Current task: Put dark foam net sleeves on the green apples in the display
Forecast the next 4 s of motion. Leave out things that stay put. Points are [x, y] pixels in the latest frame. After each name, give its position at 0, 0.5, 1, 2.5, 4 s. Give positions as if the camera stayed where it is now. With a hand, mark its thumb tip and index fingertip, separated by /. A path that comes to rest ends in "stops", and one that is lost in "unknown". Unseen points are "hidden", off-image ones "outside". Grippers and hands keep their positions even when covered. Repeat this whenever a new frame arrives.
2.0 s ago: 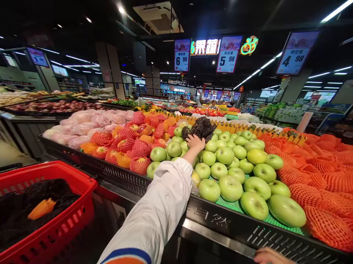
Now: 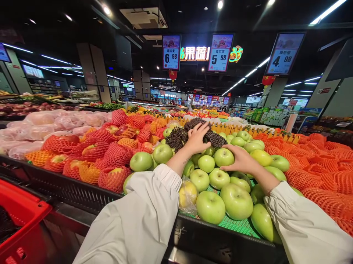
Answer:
green apple: [224, 158] [229, 151] [225, 159] [226, 160] [224, 158]
dark foam net sleeve: [208, 136] [187, 125] [201, 114] [236, 143] [224, 155]
left hand: [207, 142]/[210, 130] [196, 138]/[195, 124] [207, 130]/[204, 109] [231, 141]/[229, 140] [213, 153]/[218, 146]
right hand: [221, 168]/[221, 148] [223, 156]/[226, 140] [222, 165]/[219, 148] [254, 149]/[224, 137] [238, 153]/[225, 142]

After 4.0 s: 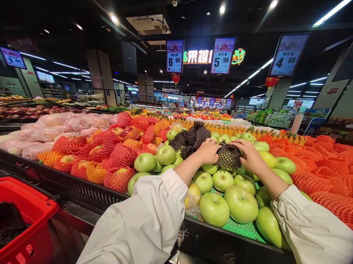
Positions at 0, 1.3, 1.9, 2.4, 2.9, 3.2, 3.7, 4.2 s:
green apple: [228, 159] [226, 157] [233, 148] [237, 147] [233, 150] [234, 149] [239, 147] [235, 149]
dark foam net sleeve: [228, 157] [226, 155] [232, 147] [237, 144] [234, 144] [235, 144] [240, 143] [235, 145]
left hand: [216, 155]/[221, 148] [217, 158]/[221, 148] [220, 151]/[227, 135] [228, 155]/[232, 134] [219, 147]/[224, 138] [220, 146]/[219, 147] [225, 152]/[226, 149] [218, 145]/[217, 148]
right hand: [241, 154]/[228, 144] [221, 163]/[223, 149] [227, 156]/[235, 139] [232, 146]/[234, 138] [237, 140]/[230, 144] [237, 141]/[236, 140] [246, 138]/[242, 138] [236, 142]/[236, 140]

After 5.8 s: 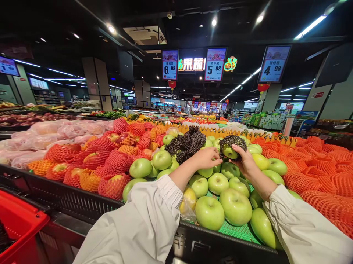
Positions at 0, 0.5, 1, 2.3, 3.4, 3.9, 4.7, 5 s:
green apple: [232, 149] [225, 153] [236, 145] [237, 144] [227, 144] [229, 141] stops
dark foam net sleeve: [233, 144] [226, 149] [234, 144] [236, 144] [226, 144] [229, 139] stops
green apple: hidden hidden [208, 143] [205, 138] [203, 138] [216, 150] [221, 156] [221, 161]
left hand: [222, 162]/[218, 165] [221, 160]/[213, 164] [211, 150]/[211, 141] [205, 134]/[196, 135] [210, 133]/[204, 141] [213, 161]/[214, 141] [226, 166]/[225, 141] [222, 160]/[221, 148]
right hand: [230, 145]/[232, 143] [222, 152]/[224, 147] [224, 151]/[243, 139] [225, 154]/[250, 138] [227, 159]/[232, 136] [221, 157]/[219, 138] [224, 144]/[227, 143] [224, 145]/[229, 142]

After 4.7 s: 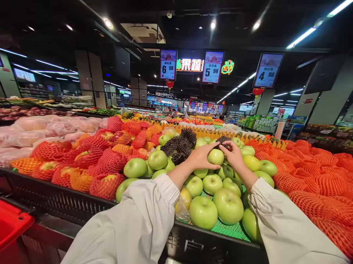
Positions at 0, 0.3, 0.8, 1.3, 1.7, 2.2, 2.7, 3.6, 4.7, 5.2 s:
green apple: [216, 157] [216, 162] [216, 164] [212, 157] [211, 154] [214, 160] stops
dark foam net sleeve: hidden [219, 145] [222, 148] [225, 148] [225, 149] [226, 150] [227, 148] [220, 153] [217, 155] [217, 156]
left hand: [220, 167]/[220, 142] [217, 161]/[217, 149] [222, 173]/[214, 150] [215, 154]/[206, 152] [210, 153]/[203, 151] [216, 169]/[216, 153] [218, 161]/[217, 145] [205, 144]/[205, 139] [209, 158]/[207, 160] [207, 159]/[208, 158]
right hand: [219, 145]/[222, 145] [219, 146]/[224, 144] [226, 148]/[225, 143] [227, 143]/[232, 145] [229, 142]/[232, 145] [239, 142]/[235, 145] [235, 139]/[238, 140] [234, 139]/[229, 145] [223, 151]/[223, 156] [223, 156]/[224, 147]

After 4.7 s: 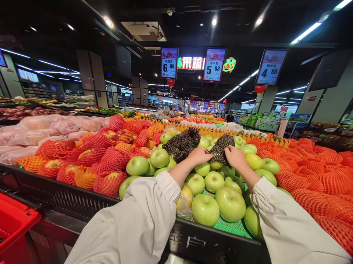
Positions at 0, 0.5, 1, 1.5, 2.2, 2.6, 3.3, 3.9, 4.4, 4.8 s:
green apple: [217, 161] [216, 160] [216, 160] [216, 160] [215, 159] [221, 145] [219, 145] [213, 143] [218, 144] [222, 145]
dark foam net sleeve: [218, 153] [218, 154] [217, 157] [218, 158] [215, 158] [221, 144] [219, 145] [212, 144] [218, 144] [222, 145]
left hand: [211, 156]/[209, 158] [209, 158]/[210, 156] [207, 153]/[207, 157] [206, 155]/[208, 155] [205, 153]/[209, 152] [215, 143]/[211, 134] [220, 146]/[216, 143] [212, 141]/[209, 144] [221, 148]/[212, 140] [220, 160]/[222, 138]
right hand: [225, 149]/[224, 154] [225, 155]/[225, 145] [216, 152]/[218, 153] [226, 158]/[218, 152] [218, 161]/[217, 154] [223, 149]/[223, 143] [223, 143]/[226, 144] [224, 139]/[222, 139] [211, 153]/[218, 142] [219, 143]/[223, 141]

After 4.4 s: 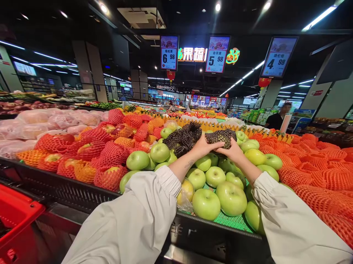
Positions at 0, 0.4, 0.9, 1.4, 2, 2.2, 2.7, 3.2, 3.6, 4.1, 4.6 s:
green apple: [221, 139] [224, 140] [252, 132] [245, 135] [245, 137] [248, 139] stops
dark foam net sleeve: [221, 139] [224, 139] [253, 132] [244, 135] [244, 135] [246, 138] stops
green apple: hidden hidden [215, 147] [212, 158] [212, 159] [214, 147] [216, 148] [217, 150] [218, 154] [217, 155] [217, 157]
left hand: [223, 143]/[214, 135] [221, 155]/[224, 133] [215, 155]/[212, 147] [216, 164]/[215, 158] [214, 167]/[209, 160] [220, 150]/[216, 147] [222, 146]/[215, 141] [204, 138]/[200, 136] [202, 135]/[198, 133] [209, 148]/[210, 132] [206, 137]/[209, 136]
right hand: [213, 148]/[220, 137] [221, 138]/[225, 136] [238, 136]/[262, 133] [242, 144]/[249, 130] [238, 134]/[256, 127] [227, 139]/[232, 125] [211, 158]/[211, 138] [215, 157]/[219, 144] [215, 160]/[216, 144] [215, 162]/[216, 149] [212, 160]/[215, 149]

